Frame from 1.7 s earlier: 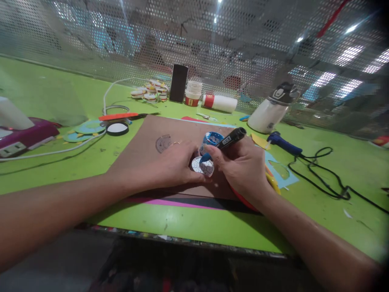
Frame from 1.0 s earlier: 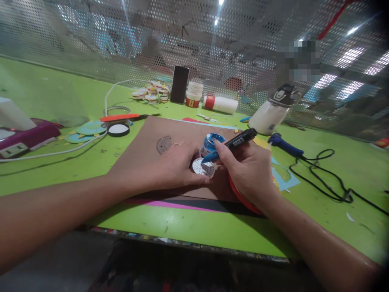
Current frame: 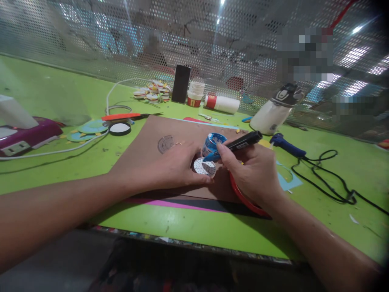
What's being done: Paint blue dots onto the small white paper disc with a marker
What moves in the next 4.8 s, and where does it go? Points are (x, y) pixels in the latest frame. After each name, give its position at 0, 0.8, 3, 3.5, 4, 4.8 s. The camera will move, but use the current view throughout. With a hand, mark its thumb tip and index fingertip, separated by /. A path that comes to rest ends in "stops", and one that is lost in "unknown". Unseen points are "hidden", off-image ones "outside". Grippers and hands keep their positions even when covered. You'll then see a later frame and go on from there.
black marker with blue tip: (233, 146) (262, 134) (240, 117) (250, 127) (246, 138) (236, 146)
left hand: (213, 179)/(201, 165) (214, 180)/(204, 166) (206, 179)/(204, 165) (204, 181)/(203, 165) (206, 180)/(205, 164) (207, 181)/(199, 165)
right hand: (219, 147)/(218, 157) (245, 128)/(244, 135) (243, 104)/(242, 128) (256, 110)/(249, 128) (235, 135)/(234, 142) (227, 142)/(226, 150)

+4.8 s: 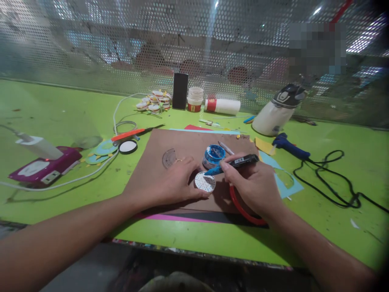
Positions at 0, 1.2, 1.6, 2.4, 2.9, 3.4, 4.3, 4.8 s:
black marker with blue tip: (231, 165) (245, 162) (234, 166) (226, 170) (224, 171) (233, 165) (226, 169) (226, 169)
right hand: (222, 163)/(222, 168) (232, 157)/(234, 162) (224, 163)/(224, 167) (215, 170)/(216, 172) (213, 170)/(214, 171) (221, 164)/(222, 169) (216, 167)/(218, 174) (216, 167)/(218, 174)

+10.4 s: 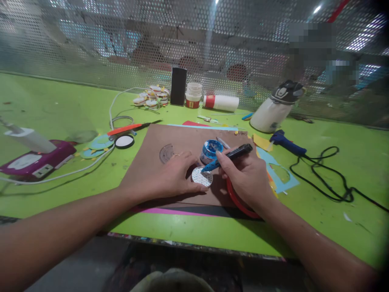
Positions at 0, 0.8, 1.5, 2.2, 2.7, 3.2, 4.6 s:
black marker with blue tip: (227, 158) (224, 160) (220, 164) (236, 154) (233, 155) (228, 156) (223, 159)
right hand: (217, 154)/(218, 164) (212, 159)/(214, 166) (207, 163)/(213, 169) (224, 148)/(222, 152) (221, 149)/(222, 156) (220, 156)/(222, 170) (214, 158)/(216, 170)

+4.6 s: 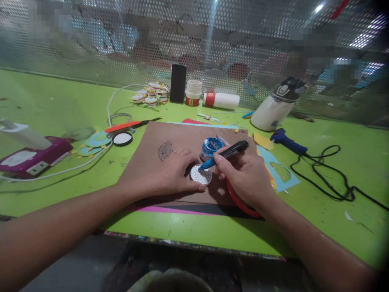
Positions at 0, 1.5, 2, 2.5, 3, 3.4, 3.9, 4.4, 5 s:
black marker with blue tip: (224, 157) (230, 155) (224, 156) (222, 157) (221, 160) (233, 155) (226, 157) (225, 158) (222, 157)
right hand: (214, 155)/(216, 168) (217, 154)/(219, 163) (213, 157)/(215, 164) (211, 159)/(211, 162) (210, 163)/(208, 162) (220, 154)/(220, 160) (215, 158)/(216, 164) (214, 158)/(215, 163) (208, 160)/(211, 162)

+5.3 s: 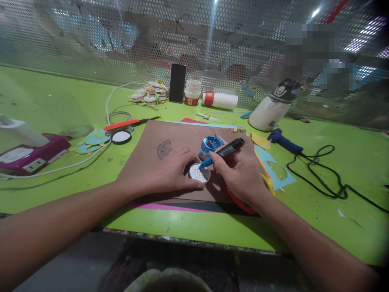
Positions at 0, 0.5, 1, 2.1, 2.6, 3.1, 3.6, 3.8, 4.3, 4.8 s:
black marker with blue tip: (222, 154) (233, 152) (229, 154) (223, 154) (222, 155) (236, 152) (231, 152) (268, 135) (231, 136) (224, 140)
right hand: (211, 154)/(212, 162) (220, 150)/(222, 156) (217, 153)/(220, 163) (212, 155)/(216, 162) (209, 157)/(210, 160) (220, 152)/(221, 154) (219, 151)/(219, 154) (252, 129)/(249, 131) (224, 136)/(228, 152) (217, 140)/(217, 144)

